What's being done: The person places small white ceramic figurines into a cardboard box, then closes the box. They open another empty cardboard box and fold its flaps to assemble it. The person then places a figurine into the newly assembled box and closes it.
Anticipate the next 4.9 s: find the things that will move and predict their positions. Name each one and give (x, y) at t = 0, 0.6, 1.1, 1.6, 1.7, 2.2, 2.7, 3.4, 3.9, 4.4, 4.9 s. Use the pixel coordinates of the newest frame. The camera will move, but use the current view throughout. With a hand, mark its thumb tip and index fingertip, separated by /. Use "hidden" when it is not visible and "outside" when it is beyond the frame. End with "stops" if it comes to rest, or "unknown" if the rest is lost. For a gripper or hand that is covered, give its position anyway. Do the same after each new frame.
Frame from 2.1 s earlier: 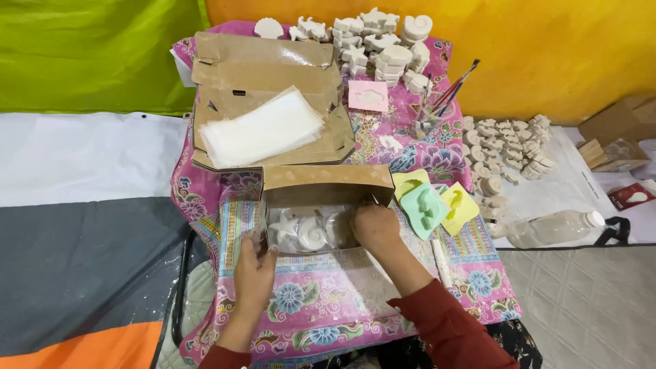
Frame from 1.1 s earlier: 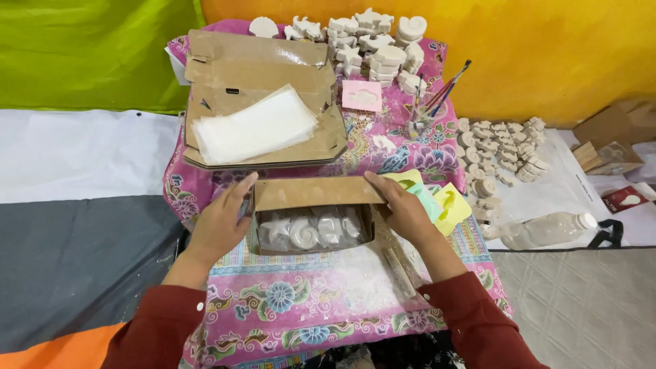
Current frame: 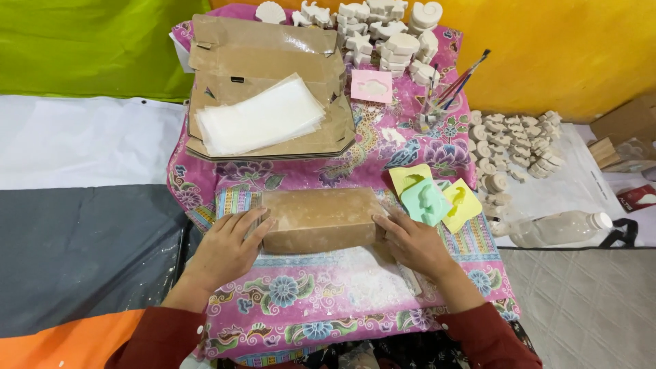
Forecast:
closed-lid brown cardboard box: (320, 220) (316, 220) (316, 217) (316, 215) (316, 215) (317, 216) (317, 214) (321, 214) (316, 204) stops
left hand: (257, 237)/(276, 216) (302, 245)/(293, 197) (305, 247)/(306, 211) (270, 250)/(282, 224) (270, 245)/(279, 221) (279, 240)/(276, 211) (280, 240)/(264, 202) (269, 196)/(270, 182) (268, 191)/(264, 184) (271, 193)/(267, 187) (264, 189)/(267, 188)
right hand: (391, 238)/(374, 216) (339, 248)/(344, 204) (334, 246)/(330, 211) (346, 248)/(348, 215) (339, 247)/(342, 219) (325, 240)/(307, 223) (331, 235)/(320, 216) (389, 215)/(379, 181) (369, 189)/(366, 176) (393, 181)/(388, 169) (440, 105)/(448, 96)

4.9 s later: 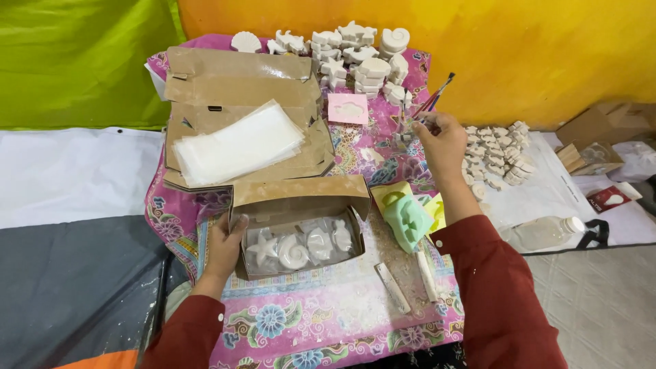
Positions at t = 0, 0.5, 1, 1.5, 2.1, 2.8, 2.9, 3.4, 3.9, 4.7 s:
thin dark blue paintbrush: hidden hidden hidden (407, 103) (389, 218) (321, 222) (315, 222) (288, 223) stops
left hand: (246, 216)/(249, 214) (246, 217)/(242, 215) (246, 219)/(242, 215) (246, 217)/(243, 216) (247, 216)/(242, 217) (244, 218)/(239, 215) (244, 219)/(239, 217) (242, 234)/(223, 208) (235, 228)/(227, 197) (233, 227)/(232, 211)
right hand: (413, 126)/(420, 117) (430, 108)/(439, 109) (416, 109)/(416, 101) (406, 92)/(409, 88) (409, 217)/(402, 216) (275, 248)/(271, 233) (287, 243)/(281, 233) (364, 230)/(386, 188) (365, 217)/(369, 189) (418, 133)/(428, 127)

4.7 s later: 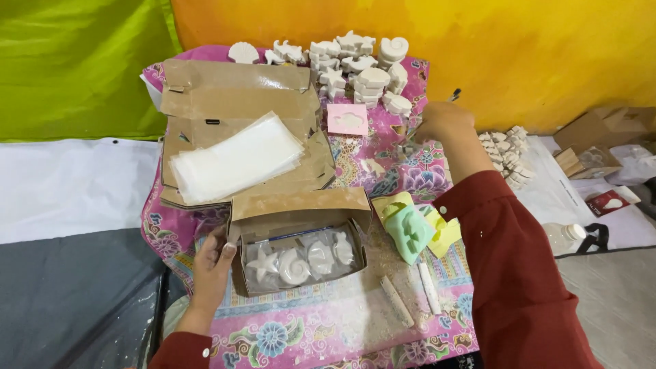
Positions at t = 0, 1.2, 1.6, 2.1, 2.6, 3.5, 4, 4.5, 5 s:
closed-lid brown cardboard box: (299, 244) (301, 243) (300, 245) (302, 251) (305, 262) (302, 267) (298, 258) stops
small paint pot strip: hidden (316, 249) (304, 243) (302, 245) hidden hidden hidden hidden hidden
left hand: (234, 242)/(233, 225) (233, 242)/(232, 227) (231, 244)/(234, 229) (236, 241)/(228, 215) (246, 285)/(247, 248) (275, 293)/(259, 242) (284, 296)/(288, 249) (285, 294)/(287, 250) (259, 279)/(244, 269)
right hand: (421, 143)/(431, 137) (327, 259)/(333, 254) (331, 249)/(330, 241) (370, 227)/(371, 181) (377, 246)/(362, 223) (344, 275)/(348, 239) (327, 284)/(315, 244) (324, 289)/(317, 245) (348, 244)/(351, 243)

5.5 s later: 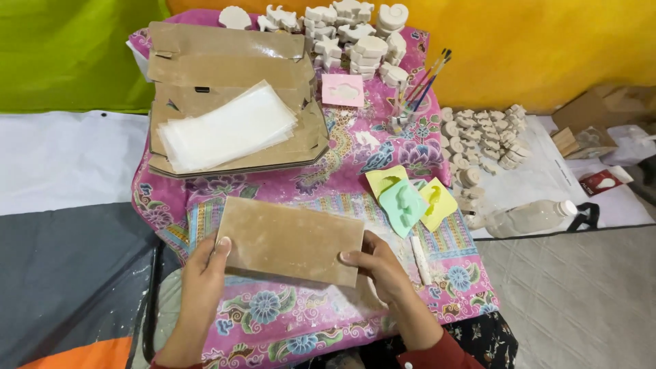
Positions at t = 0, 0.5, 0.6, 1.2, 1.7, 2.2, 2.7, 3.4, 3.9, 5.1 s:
closed-lid brown cardboard box: (291, 242) (438, 271) (473, 278) (473, 272) (467, 268) (471, 261) stops
left hand: (226, 240)/(228, 229) (267, 245)/(260, 226) (267, 250)/(259, 230) (268, 253)/(260, 236) (273, 255)/(264, 243) (275, 259)/(266, 241) (195, 176)/(166, 154) (188, 168)/(163, 154) (224, 147)/(214, 120) (228, 151)/(208, 121)
right hand: (341, 258)/(343, 236) (475, 319)/(476, 294) (504, 326)/(504, 302) (497, 314)/(494, 310) (503, 306)/(479, 351) (383, 287)/(383, 282) (330, 158)/(325, 148) (324, 126)/(325, 118) (321, 123)/(326, 111) (315, 127)/(325, 116)

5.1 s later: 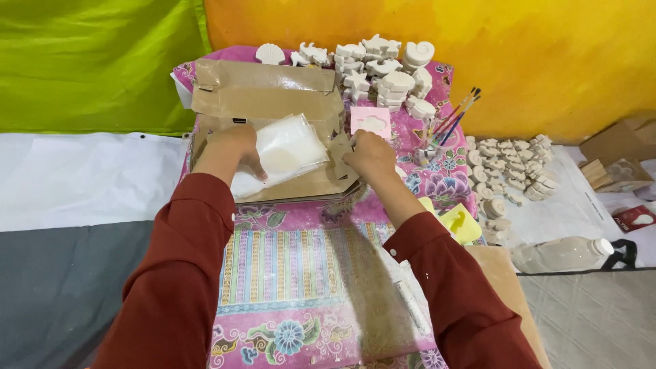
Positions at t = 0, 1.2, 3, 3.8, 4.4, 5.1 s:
stack of clear plastic bags: (271, 155) (250, 136) hidden (260, 153) stops
unfolded brown cardboard box: (271, 129) (271, 129) (309, 127) (319, 260) (307, 274) (304, 274)
left hand: (264, 180)/(246, 151) (243, 142)/(242, 120) (195, 92)/(243, 90) (258, 268)/(240, 238) (244, 268)/(219, 241) (362, 308)/(358, 286)
right hand: (346, 160)/(356, 149) (335, 147)/(344, 126) (390, 155)/(402, 121) (384, 286)/(399, 252) (387, 277)/(391, 259) (375, 307)/(384, 278)

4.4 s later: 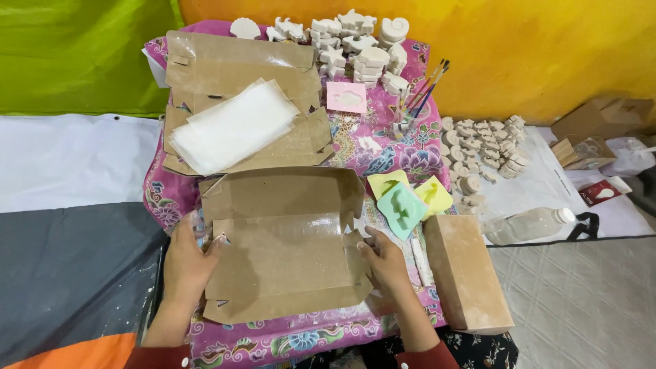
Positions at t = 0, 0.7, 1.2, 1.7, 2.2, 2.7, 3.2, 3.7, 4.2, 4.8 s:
unfolded brown cardboard box: (285, 244) (280, 242) (274, 241) (275, 241) (274, 240) (273, 239) (274, 238) (274, 238) (269, 233) (268, 233)
left hand: (221, 239)/(195, 214) (337, 272)/(334, 253) (335, 261)/(332, 252) (337, 264)/(334, 257) (343, 267)/(340, 256) (343, 267)/(342, 258) (339, 268)/(339, 259) (349, 281)/(353, 259) (337, 271)/(345, 248) (340, 268)/(344, 255)
right hand: (361, 244)/(366, 229) (349, 271)/(359, 245) (345, 298)/(339, 272) (349, 289)/(346, 273) (349, 288)/(348, 271) (347, 283)/(345, 271) (345, 269)/(344, 272) (357, 219)/(340, 208) (341, 223)/(335, 217) (338, 221)/(340, 224)

